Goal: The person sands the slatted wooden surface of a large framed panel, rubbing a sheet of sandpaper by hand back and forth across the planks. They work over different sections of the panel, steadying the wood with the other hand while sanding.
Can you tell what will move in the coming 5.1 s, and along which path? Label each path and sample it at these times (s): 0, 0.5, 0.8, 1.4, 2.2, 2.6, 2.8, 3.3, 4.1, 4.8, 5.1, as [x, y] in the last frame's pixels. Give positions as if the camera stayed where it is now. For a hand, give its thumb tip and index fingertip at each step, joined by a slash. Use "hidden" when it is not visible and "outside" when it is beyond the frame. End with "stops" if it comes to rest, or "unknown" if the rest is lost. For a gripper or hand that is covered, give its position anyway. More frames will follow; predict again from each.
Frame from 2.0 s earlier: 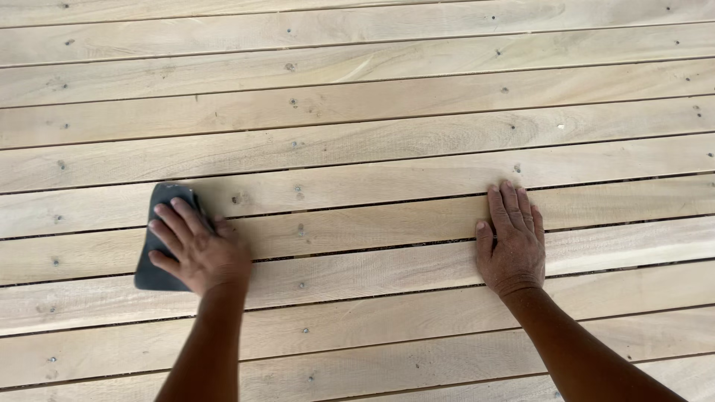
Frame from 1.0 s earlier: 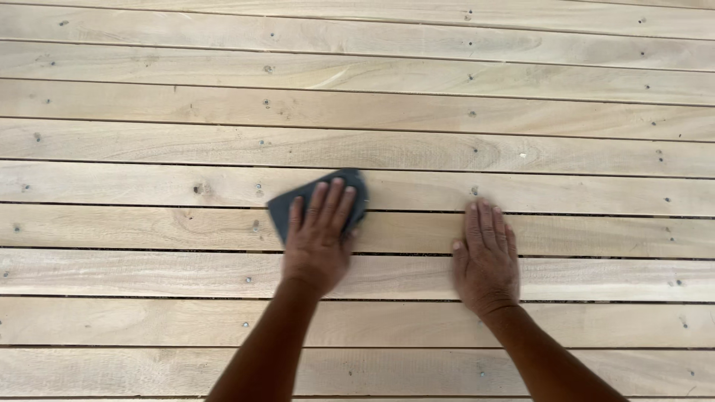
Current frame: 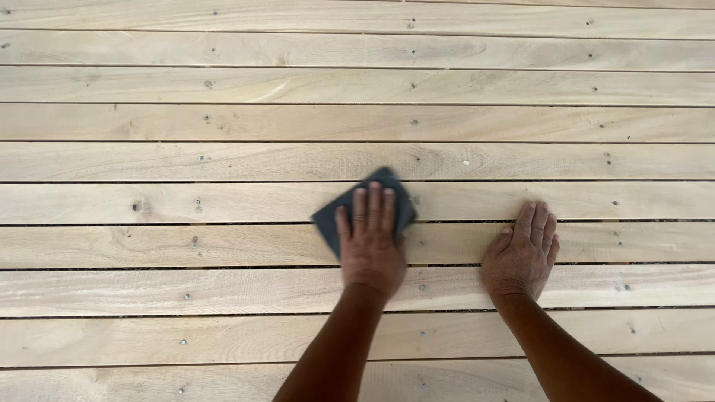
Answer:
dark gray sandpaper sheet: [364, 217] [234, 218] [343, 238] [341, 257] [259, 285] [369, 320] [266, 282] [294, 280] [342, 226] [303, 182] [168, 186]
left hand: [402, 233]/[388, 193] [278, 208]/[244, 179] [374, 268]/[374, 224] [375, 287]/[374, 241] [300, 303]/[288, 260] [401, 349]/[395, 295] [302, 308]/[297, 264] [324, 310]/[329, 267] [364, 253]/[369, 212] [332, 209]/[335, 170] [216, 170]/[179, 150]
right hand: [508, 226]/[535, 203] [508, 227]/[532, 204] [506, 228]/[531, 204] [509, 228]/[534, 202] [490, 260]/[515, 231] [454, 280]/[484, 253] [454, 281]/[486, 253] [454, 282]/[486, 255] [433, 227]/[488, 223] stops

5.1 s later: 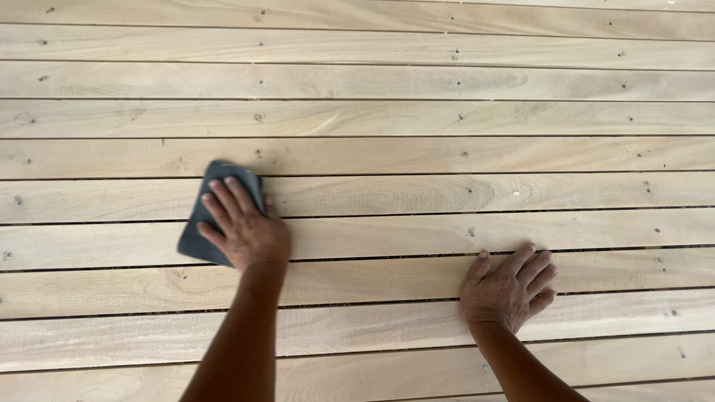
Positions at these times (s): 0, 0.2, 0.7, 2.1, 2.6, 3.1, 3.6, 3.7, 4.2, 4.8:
dark gray sandpaper sheet: [222, 214] [397, 215] [330, 223] [521, 237] [529, 227] [448, 224] [441, 222] [463, 222] [440, 221] [473, 229]
left hand: [268, 197]/[231, 177] [433, 233]/[423, 195] [374, 227]/[350, 190] [556, 264]/[552, 226] [562, 243]/[554, 203] [485, 230]/[460, 196] [481, 223]/[455, 193] [502, 231]/[476, 195] [479, 220]/[451, 192] [505, 210]/[470, 194]
right hand: [484, 253]/[535, 247] [484, 251]/[537, 245] [488, 255]/[533, 247] [594, 263]/[619, 241] [588, 263]/[616, 241] [589, 265]/[620, 243] [591, 266]/[618, 244] [591, 266]/[619, 245] [587, 265]/[617, 244] outside

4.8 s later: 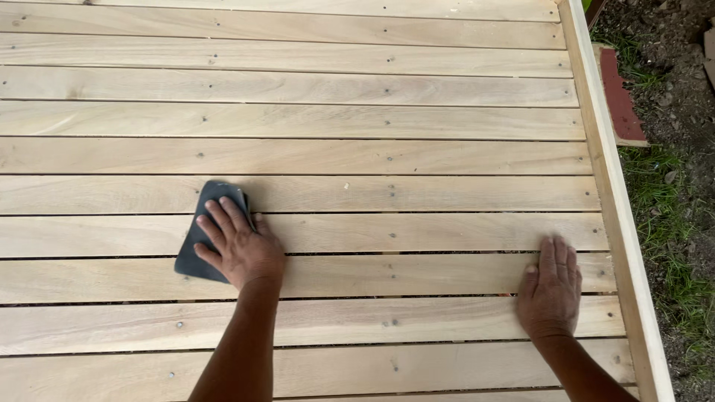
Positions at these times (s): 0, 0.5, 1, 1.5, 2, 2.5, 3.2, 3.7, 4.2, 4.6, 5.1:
dark gray sandpaper sheet: [214, 232] [530, 219] [303, 216] [420, 214] [521, 226] [392, 201] [536, 196] [422, 240] [404, 241] [523, 211] [593, 250]
left hand: [257, 214]/[221, 197] [563, 242]/[556, 202] [345, 210]/[313, 181] [461, 228]/[450, 189] [552, 252]/[547, 213] [400, 208]/[411, 217] [334, 219]/[299, 184] [329, 230]/[301, 196] [325, 230]/[300, 196] stops
right hand: [525, 263]/[545, 234] [534, 269]/[571, 240] [547, 268]/[566, 240] [548, 272]/[563, 243] [538, 275]/[582, 250] [504, 252]/[527, 230] [541, 215]/[560, 184] [394, 276]/[389, 242] [375, 272]/[374, 240] [474, 207]/[491, 181] [533, 236]/[542, 213]

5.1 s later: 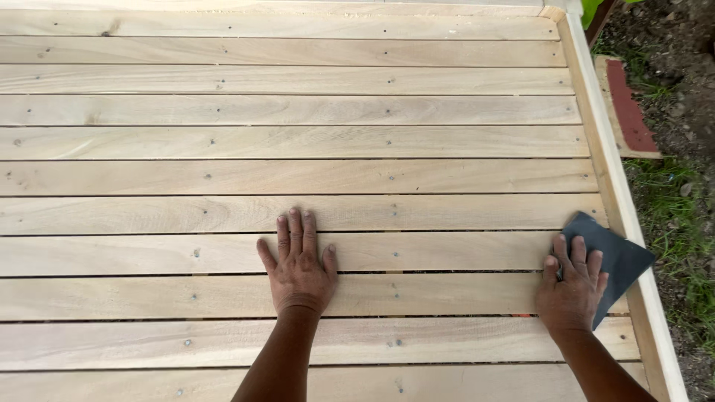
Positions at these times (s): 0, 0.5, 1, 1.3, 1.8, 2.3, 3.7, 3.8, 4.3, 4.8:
dark gray sandpaper sheet: [601, 266] [584, 287] [531, 295] [555, 295] [593, 317] [396, 306] [378, 307] [376, 297] [434, 315] [371, 300]
left hand: [328, 246]/[305, 213] [328, 244]/[305, 211] [326, 244]/[304, 212] [327, 243]/[306, 212] [245, 265]/[225, 231] [246, 271]/[224, 236] [244, 277]/[228, 239] stops
right hand: [539, 251]/[548, 228] [536, 294]/[538, 266] [493, 314]/[493, 283] [506, 290]/[523, 264] [535, 299]/[553, 275] [359, 321]/[359, 288] [340, 309]/[351, 279] [336, 300]/[347, 270] [395, 318]/[407, 287] [341, 312]/[343, 281]

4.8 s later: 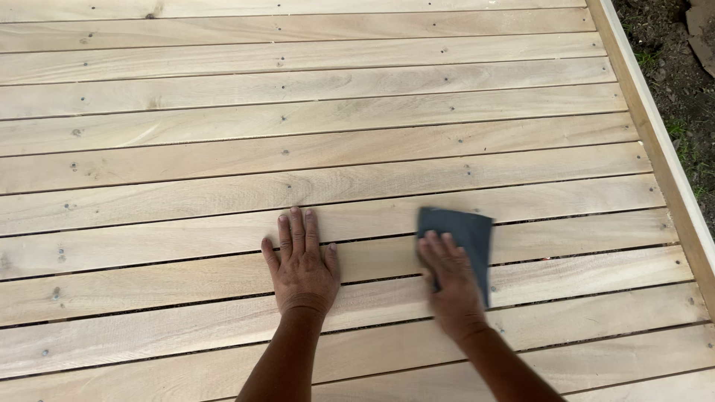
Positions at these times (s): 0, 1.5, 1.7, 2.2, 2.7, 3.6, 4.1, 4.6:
dark gray sandpaper sheet: [455, 255] [552, 283] [418, 304] [512, 311] [509, 301] [494, 273] [480, 273] [506, 269]
left hand: [331, 244]/[307, 211] [326, 243]/[307, 212] [325, 244]/[307, 210] [341, 250]/[314, 220] [429, 271]/[404, 240] stops
right hand: [425, 269]/[423, 241] [508, 270]/[522, 247] [395, 325]/[394, 293] [475, 319]/[481, 290] [486, 325]/[474, 285] [475, 304]/[461, 262] [457, 305]/[447, 263] [480, 294]/[473, 259]

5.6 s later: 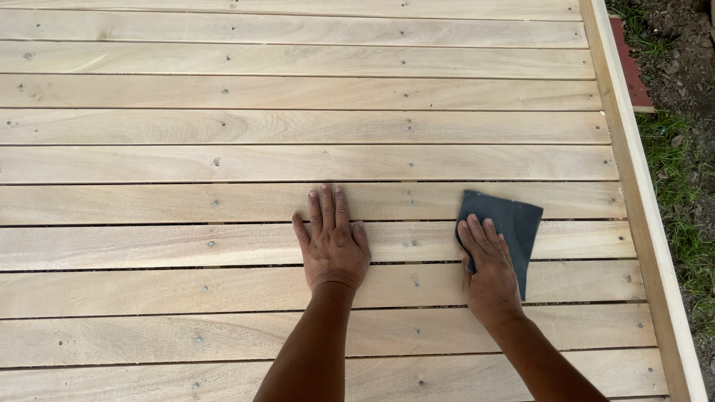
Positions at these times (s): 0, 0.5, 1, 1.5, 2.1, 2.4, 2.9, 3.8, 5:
dark gray sandpaper sheet: [498, 241] [533, 249] [553, 252] [529, 245] [487, 247] [617, 243] [571, 238] [582, 235] [488, 245]
left hand: [357, 223]/[337, 189] [356, 223]/[336, 190] [447, 255]/[444, 215] [450, 261]/[442, 220] [450, 261]/[441, 221] [448, 260]/[441, 221] [447, 259]/[439, 219] [443, 258]/[437, 220] [440, 255]/[437, 218]
right hand: [460, 253]/[461, 225] [491, 257]/[495, 229] [511, 256]/[516, 231] [489, 253]/[495, 220] [456, 263]/[457, 233] [563, 242]/[578, 215] [537, 255]/[534, 226] [538, 235]/[542, 208] [459, 264]/[456, 235]

